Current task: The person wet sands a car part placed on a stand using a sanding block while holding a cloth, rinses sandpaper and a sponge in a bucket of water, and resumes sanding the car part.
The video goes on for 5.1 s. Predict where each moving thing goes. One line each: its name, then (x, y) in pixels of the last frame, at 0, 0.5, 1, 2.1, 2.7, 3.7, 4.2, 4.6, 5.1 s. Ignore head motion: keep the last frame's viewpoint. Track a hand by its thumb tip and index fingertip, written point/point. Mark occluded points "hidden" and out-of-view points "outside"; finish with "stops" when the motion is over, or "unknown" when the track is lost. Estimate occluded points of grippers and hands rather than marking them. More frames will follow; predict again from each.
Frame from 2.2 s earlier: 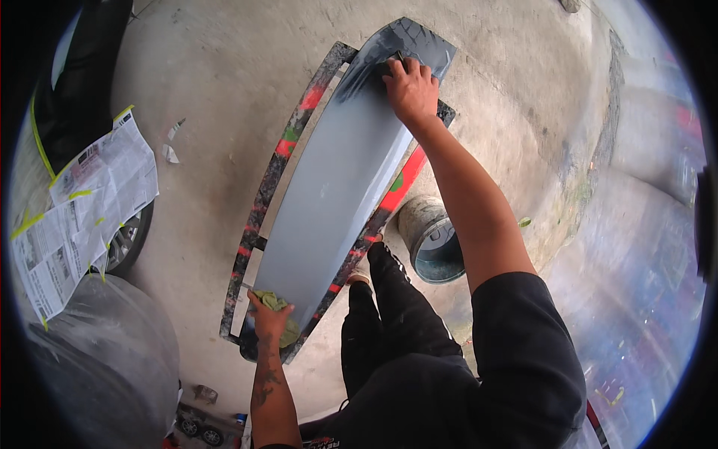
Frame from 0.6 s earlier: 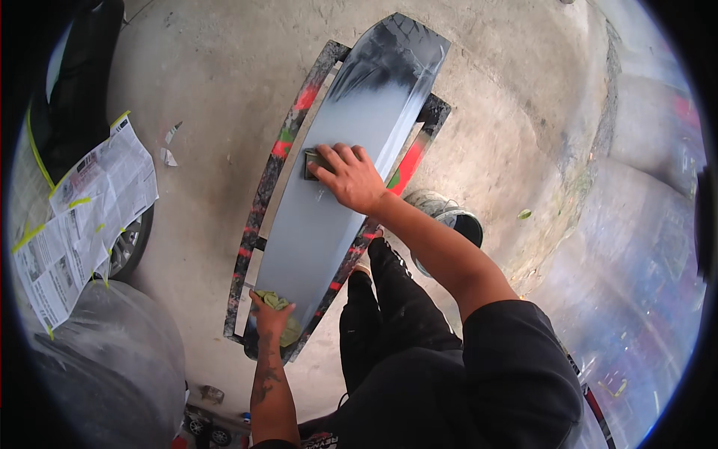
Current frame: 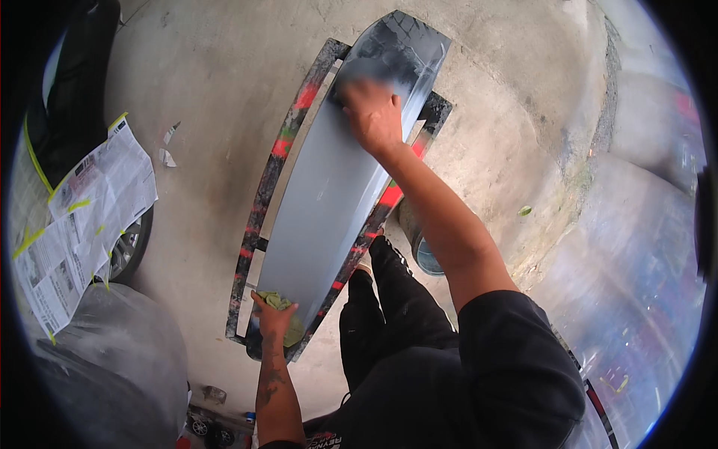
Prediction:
green cloth: (282, 314) (281, 312) (281, 313) (276, 308) (293, 340) (327, 360) (340, 351) (415, 258) (416, 242)
sanding block: (346, 94) (372, 109) (378, 118) (298, 291) (482, 349) (468, 284) stops
left hand: (295, 304)/(248, 288) (295, 303)/(248, 287) (294, 303)/(248, 287) (282, 310)/(254, 282) (298, 346)/(276, 328) (335, 358)/(329, 354) (347, 344)/(335, 329) (422, 256)/(419, 242) (416, 247)/(418, 235)
right hand: (349, 112)/(346, 91) (377, 117)/(376, 93) (382, 131)/(379, 105) (309, 306)/(297, 298) (484, 334)/(493, 329) (506, 305)/(507, 295) (480, 310)/(482, 304) (445, 244)/(444, 239) (411, 214)/(415, 207)

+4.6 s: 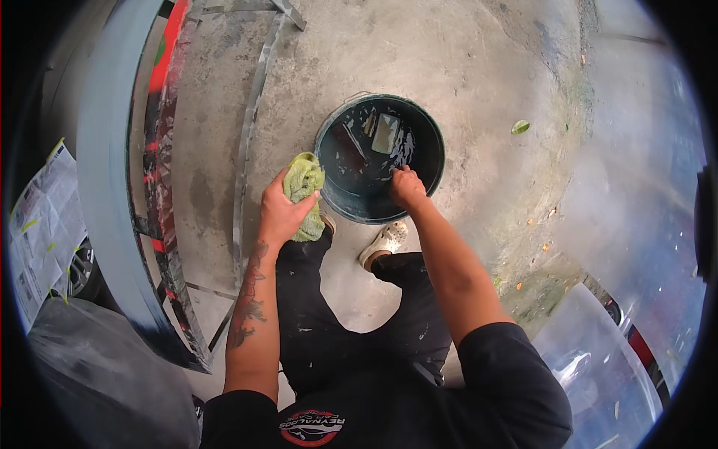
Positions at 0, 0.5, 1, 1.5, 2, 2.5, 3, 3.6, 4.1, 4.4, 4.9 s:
green cloth: (304, 193) (280, 156) (306, 164) (324, 191) (338, 175) (338, 173) (332, 167) (329, 170) (353, 182) (351, 184) (340, 178)
yellow-backed sandpaper piece: hidden hidden (357, 236) (409, 231) (430, 238) (451, 262) (444, 249) (406, 175) (401, 180) stops
curled sandpaper piece: hidden hidden (375, 176) (372, 174) (356, 145) (360, 134) (360, 126) (357, 130) (375, 145) (367, 149) (357, 138)
left hand: (315, 185)/(306, 165) (287, 168)/(272, 141) (327, 162)/(300, 139) (359, 183)/(372, 156) (359, 144)/(359, 126) (356, 149)/(358, 123) (346, 133)/(347, 117) (344, 143)/(346, 117) (364, 166)/(361, 143) (357, 173)/(356, 150) (352, 159)/(348, 137)
right hand: (395, 178)/(395, 172) (353, 155)/(358, 146) (353, 158)/(347, 139) (376, 124)/(371, 116) (369, 137)/(369, 117) (362, 140)/(368, 140) (383, 125)/(382, 120) (363, 144)/(365, 124) (340, 147)/(342, 143) (340, 149)/(342, 144) (352, 152)/(348, 146)

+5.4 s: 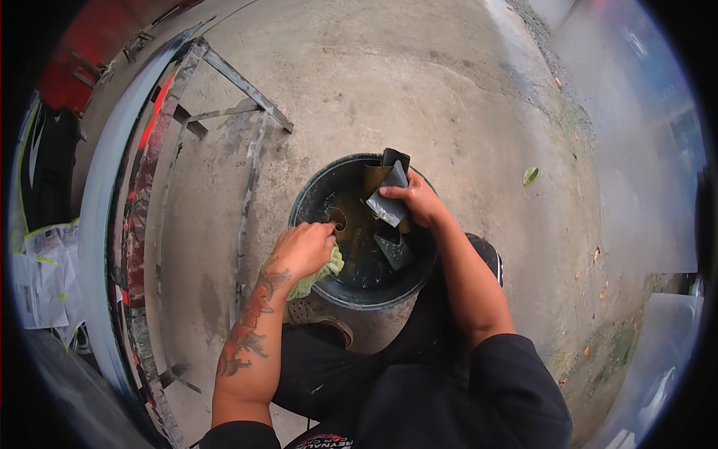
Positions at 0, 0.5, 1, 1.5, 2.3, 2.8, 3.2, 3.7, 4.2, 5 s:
green cloth: (320, 269) (330, 250) (328, 247) (323, 248) (325, 249) (328, 263) (334, 260) (340, 256) (339, 233) (310, 195)
curled sandpaper piece: (334, 220) hidden hidden hidden (381, 259) (381, 259) (381, 259) (381, 259) hidden hidden
folded gray and yellow sandpaper sheet: (388, 185) (373, 198) (377, 193) (372, 185) (369, 194) (368, 212) (369, 208) (365, 208) (392, 216) (427, 225)
left hand: (334, 236)/(330, 229) (353, 239)/(350, 200) (345, 213)/(340, 195) (343, 208)/(335, 202) (349, 215)/(329, 180) (353, 231)/(352, 218) unknown
right hand: (381, 189)/(384, 172) (363, 199)/(363, 182) (387, 159)/(357, 173) (378, 168)/(361, 173) (368, 188)/(384, 187) (374, 171)/(376, 189) (401, 159)/(391, 163) (368, 233)/(359, 203) (379, 229)/(375, 225) (406, 231)/(411, 224)

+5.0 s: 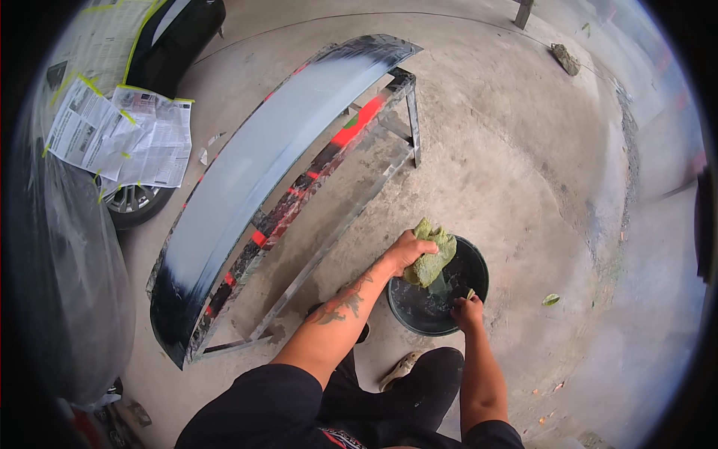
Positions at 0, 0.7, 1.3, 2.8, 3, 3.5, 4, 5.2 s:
green cloth: (431, 254) (236, 146) (222, 206) (220, 212) stops
folded gray and yellow sandpaper sheet: (469, 297) (295, 147) (341, 81) (309, 100) (372, 48) (361, 51) (360, 56) (359, 58)
left hand: (435, 245)/(438, 239) (242, 147)/(233, 127) (246, 226)/(213, 184) (240, 229)/(211, 191) (240, 228)/(212, 189) unknown
right hand: (455, 293)/(460, 290) (290, 162)/(286, 130) (322, 85)/(341, 68) (301, 100)/(310, 83) (350, 54)/(369, 43) (340, 60)/(356, 47) (340, 62)/(358, 48) (338, 69)/(340, 57)

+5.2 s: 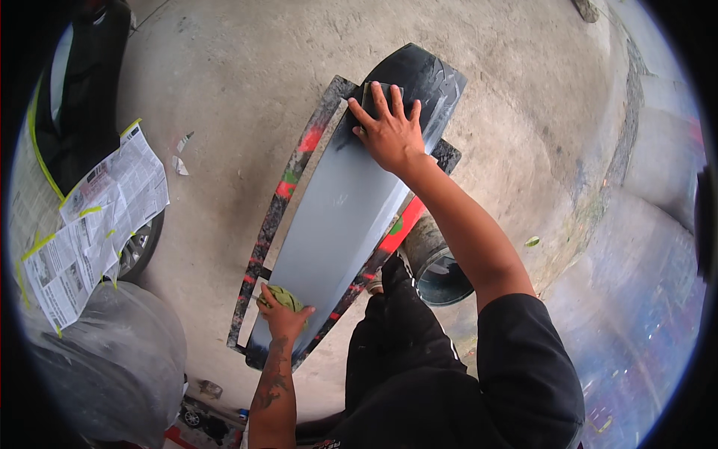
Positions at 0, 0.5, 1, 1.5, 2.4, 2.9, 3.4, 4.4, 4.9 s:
green cloth: (283, 300) (284, 299) (317, 265) (355, 140) (352, 141) (354, 139) (315, 244) stops
folded gray and yellow sandpaper sheet: (384, 103) (383, 102) (397, 143) (395, 142) (394, 141) (394, 141) (344, 169) (377, 100) (357, 139)
left hand: (310, 307)/(260, 279) (310, 307)/(259, 279) (326, 282)/(313, 247) (343, 150)/(356, 94) (345, 159)/(355, 106) (347, 157)/(351, 103) (335, 261)/(297, 216) unknown
right hand: (359, 128)/(354, 99) (356, 126)/(354, 94) (366, 166)/(371, 133) (366, 166)/(370, 134) unknown

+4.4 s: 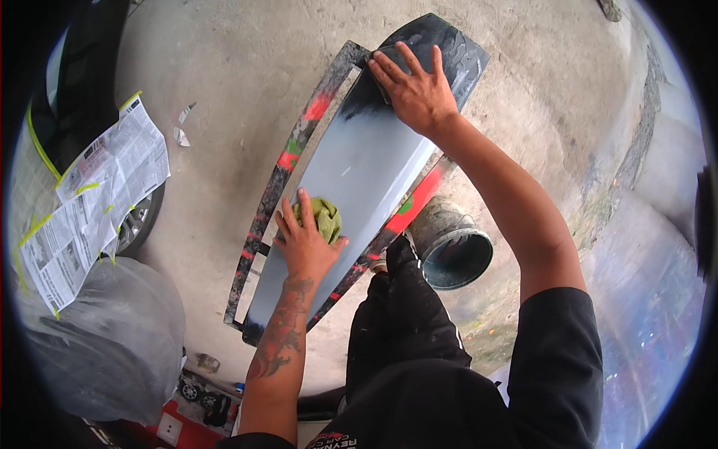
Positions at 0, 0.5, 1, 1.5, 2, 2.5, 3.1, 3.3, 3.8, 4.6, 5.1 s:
folded gray and yellow sandpaper sheet: (393, 70) (368, 109) (399, 58) (394, 67) (383, 79) (393, 66) (395, 66) (416, 57) (392, 84) (389, 69) (409, 54)
right hand: (395, 84)/(374, 57) (366, 130)/(347, 103) (397, 77)/(382, 49) (388, 86)/(376, 57) (388, 93)/(367, 67) (388, 94)/(373, 64) (390, 91)/(368, 63) (407, 75)/(379, 50) (385, 116)/(358, 90) (364, 106)/(368, 69) (379, 68)/(395, 36)

